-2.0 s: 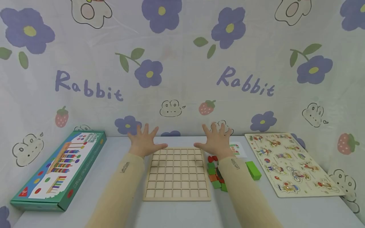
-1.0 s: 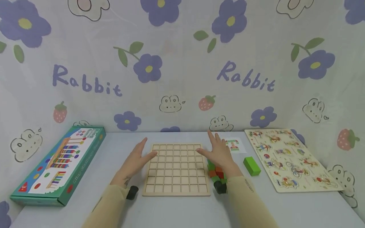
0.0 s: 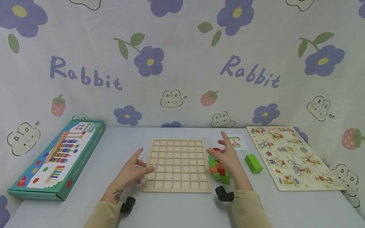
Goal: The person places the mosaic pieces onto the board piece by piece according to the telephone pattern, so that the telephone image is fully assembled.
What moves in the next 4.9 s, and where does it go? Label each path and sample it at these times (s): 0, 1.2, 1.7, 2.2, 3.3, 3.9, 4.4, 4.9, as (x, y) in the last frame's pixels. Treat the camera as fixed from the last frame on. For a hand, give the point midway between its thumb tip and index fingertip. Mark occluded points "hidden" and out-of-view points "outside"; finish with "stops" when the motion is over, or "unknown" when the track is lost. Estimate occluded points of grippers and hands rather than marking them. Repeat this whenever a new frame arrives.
green square mosaic tile: hidden hidden (232, 166) (232, 166) (224, 150) (196, 156) (193, 155) (192, 155)
left hand: (155, 153) (154, 170) stops
right hand: (214, 137) (225, 142) (232, 153) (234, 162) (223, 147) (199, 148) (196, 149) (195, 150)

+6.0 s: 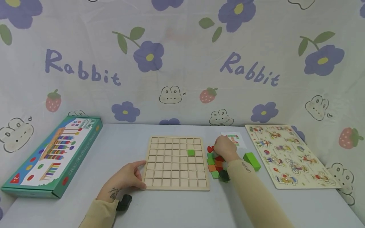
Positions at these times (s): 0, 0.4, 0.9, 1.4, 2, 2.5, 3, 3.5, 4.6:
red quarter-circle mosaic tile: (214, 148) (213, 146) (194, 145) (191, 146) stops
light green square mosaic tile: (227, 171) (227, 171) (227, 171) (227, 171) (227, 171) (227, 171) (227, 171) (227, 171) (193, 142)
right hand: (217, 145) (214, 142) (197, 141) (194, 142) (194, 142) (211, 143) (225, 163) (226, 166) (198, 139)

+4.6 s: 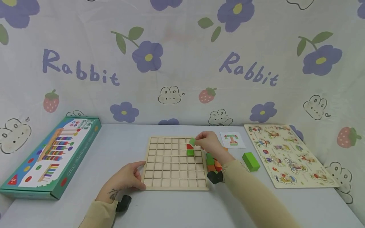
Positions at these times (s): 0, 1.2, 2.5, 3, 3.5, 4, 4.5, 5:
light green square mosaic tile: (192, 142) (182, 146) stops
green square mosaic tile: (223, 178) (223, 178) (223, 178) (224, 178) (216, 161) (185, 144) (177, 146) (175, 146)
right hand: (197, 139) (190, 141) (222, 161) (223, 173) (216, 158) (188, 139) (179, 140) (179, 141)

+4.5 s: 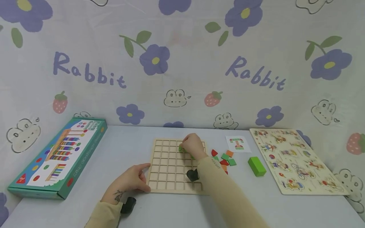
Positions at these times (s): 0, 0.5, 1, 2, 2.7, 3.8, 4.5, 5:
darker green square mosaic tile: (232, 162) (232, 162) (232, 162) (232, 162) (231, 162) (225, 149) (177, 145) (171, 148)
right hand: (184, 142) (184, 144) (184, 143) (228, 153) (231, 158) (225, 147) (182, 139) (178, 145)

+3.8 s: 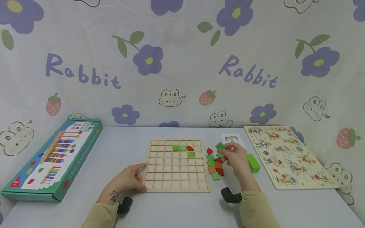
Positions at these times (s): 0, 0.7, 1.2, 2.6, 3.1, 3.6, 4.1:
darker green square mosaic tile: (220, 146) (173, 144) (168, 147) stops
red quarter-circle mosaic tile: (210, 151) (210, 151) (210, 151) (210, 151) (210, 151) (210, 150) (203, 146)
right hand: (220, 145) (178, 139) (174, 144) (199, 137) (210, 144) (210, 147) (206, 142)

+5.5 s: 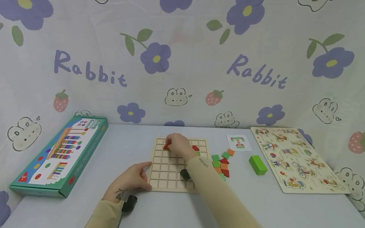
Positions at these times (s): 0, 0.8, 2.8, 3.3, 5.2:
green square mosaic tile: hidden hidden (221, 179) (220, 179) (165, 153)
right hand: (172, 143) (175, 138) (222, 175) (223, 175) (172, 150)

